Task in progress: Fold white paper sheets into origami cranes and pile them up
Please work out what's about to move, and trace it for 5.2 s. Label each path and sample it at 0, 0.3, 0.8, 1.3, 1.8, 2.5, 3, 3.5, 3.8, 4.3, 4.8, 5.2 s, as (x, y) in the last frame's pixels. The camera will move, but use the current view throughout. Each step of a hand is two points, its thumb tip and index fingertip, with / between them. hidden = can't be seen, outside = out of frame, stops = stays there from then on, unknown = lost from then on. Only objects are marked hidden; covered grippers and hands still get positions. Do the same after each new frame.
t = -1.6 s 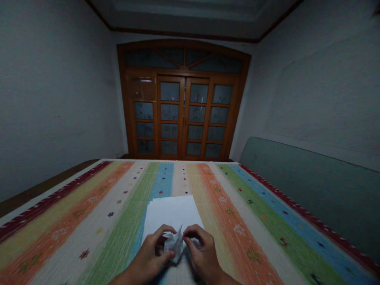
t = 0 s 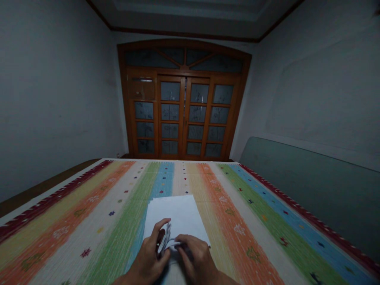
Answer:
white origami crane: (167, 241) (168, 242) (168, 245) (169, 245) (169, 246) (173, 251) (175, 250) (176, 249) (176, 249) (178, 248) (174, 252) (174, 257)
right hand: (180, 248)/(173, 244) (181, 249)/(175, 250) (176, 254)/(173, 252) (178, 253)/(175, 254) (183, 248)/(174, 247) (186, 248)/(176, 250) (185, 247)/(178, 248) (186, 245)/(178, 247) (185, 246)/(178, 248) (183, 243)/(177, 244) (183, 247)/(176, 247) (184, 249)/(176, 250)

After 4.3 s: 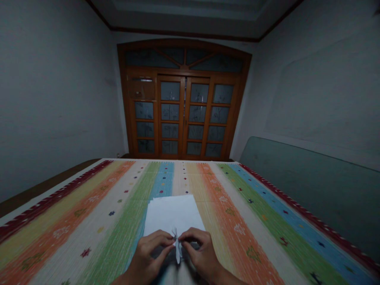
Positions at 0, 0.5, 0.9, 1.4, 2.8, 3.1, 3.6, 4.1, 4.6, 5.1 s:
white origami crane: (178, 248) (174, 252) (174, 257) (174, 252) (175, 250) (176, 242) (184, 223) (177, 241) (177, 238) (175, 235)
left hand: (171, 245)/(175, 248) (165, 246)/(172, 250) (162, 250)/(168, 255) (164, 247)/(170, 252) (164, 247)/(170, 253) (168, 242)/(173, 238) (166, 241)/(170, 224) (170, 244)/(176, 240) (169, 247)/(176, 239) (169, 240)/(173, 235)
right hand: (183, 243)/(177, 244) (183, 246)/(176, 247) (184, 248)/(176, 249) (185, 251)/(178, 253) (184, 251)/(176, 251) (185, 242)/(179, 241) (190, 222)/(189, 225) (182, 242)/(178, 238) (179, 245)/(179, 237) (176, 248)/(179, 233)

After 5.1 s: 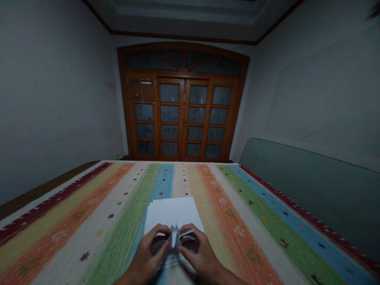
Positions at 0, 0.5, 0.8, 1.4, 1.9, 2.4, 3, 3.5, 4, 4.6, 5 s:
white origami crane: (175, 237) (175, 237) (176, 237) (175, 240) (173, 240) (178, 238) (208, 198) (220, 197) (219, 200) stops
left hand: (169, 242)/(172, 237) (166, 244)/(169, 236) (167, 245)/(170, 238) (163, 247)/(176, 248) (162, 251)/(175, 247) (168, 247)/(174, 231) (171, 258)/(179, 252) (171, 260)/(179, 254) (171, 253)/(179, 252) (171, 266)/(186, 263) (165, 276)/(181, 249)
right hand: (176, 250)/(178, 235) (180, 248)/(181, 230) (180, 247)/(180, 234) (180, 254)/(178, 234) (182, 258)/(176, 244) (184, 241)/(180, 246) (211, 205)/(209, 205) (224, 202)/(219, 200) (223, 206)/(214, 197) (185, 269)/(177, 236) (185, 266)/(176, 236)

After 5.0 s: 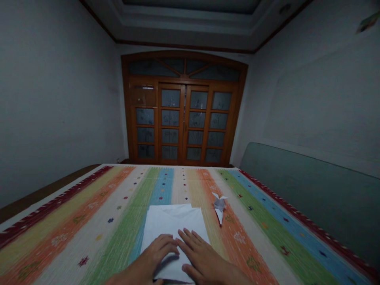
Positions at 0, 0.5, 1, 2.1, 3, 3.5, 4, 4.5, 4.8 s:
left hand: (163, 283)/(180, 255) (160, 283)/(175, 242) (157, 255)/(170, 234) (155, 238)/(161, 218) (158, 248)/(165, 235) (164, 242)/(166, 245) (161, 249)/(168, 242) (162, 237)/(168, 228) (164, 250)/(174, 239)
right hand: (184, 272)/(176, 241) (190, 253)/(184, 232) (205, 239)/(193, 236) (202, 236)/(198, 214) (198, 253)/(193, 241) (196, 246)/(192, 247) (195, 251)/(192, 256) (199, 259)/(193, 258) (200, 260)/(191, 253)

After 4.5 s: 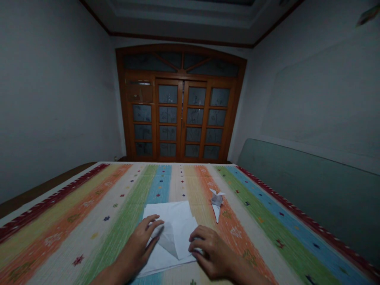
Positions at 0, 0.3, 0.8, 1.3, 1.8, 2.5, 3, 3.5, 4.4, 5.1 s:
white paper sheet: (177, 238) (177, 239) (179, 235) (180, 229) (181, 232) (180, 236) (178, 237) (176, 238) stops
left hand: (158, 234)/(164, 226) (160, 247)/(170, 236) (163, 242)/(171, 238) (157, 237)/(165, 225) (159, 239)/(168, 231) (161, 250)/(175, 236) unknown
right hand: (195, 255)/(189, 254) (196, 257)/(187, 250) (201, 244)/(189, 238) (201, 229)/(200, 215) (200, 226)/(197, 213) (197, 237)/(190, 226) (195, 251)/(184, 230) (192, 255)/(180, 243) (191, 250)/(183, 243) (191, 255)/(183, 243)

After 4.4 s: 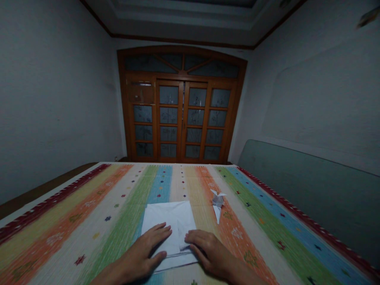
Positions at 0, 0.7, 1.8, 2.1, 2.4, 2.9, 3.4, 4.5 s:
white paper sheet: (178, 241) (178, 241) (177, 242) (177, 247) (180, 249) (180, 253) (184, 254) (181, 261)
left hand: (164, 255)/(172, 232) (162, 258)/(172, 232) (162, 260)/(173, 233) (165, 268)/(174, 235) (175, 264)/(180, 234) (168, 262)/(175, 227) (168, 258)/(184, 240) (165, 272)/(185, 247)
right hand: (192, 250)/(184, 243) (193, 256)/(184, 244) (193, 255)/(183, 247) (191, 254)/(184, 247) (194, 250)/(183, 241) (187, 245)/(184, 243) (184, 254)/(183, 239) (197, 265)/(179, 243)

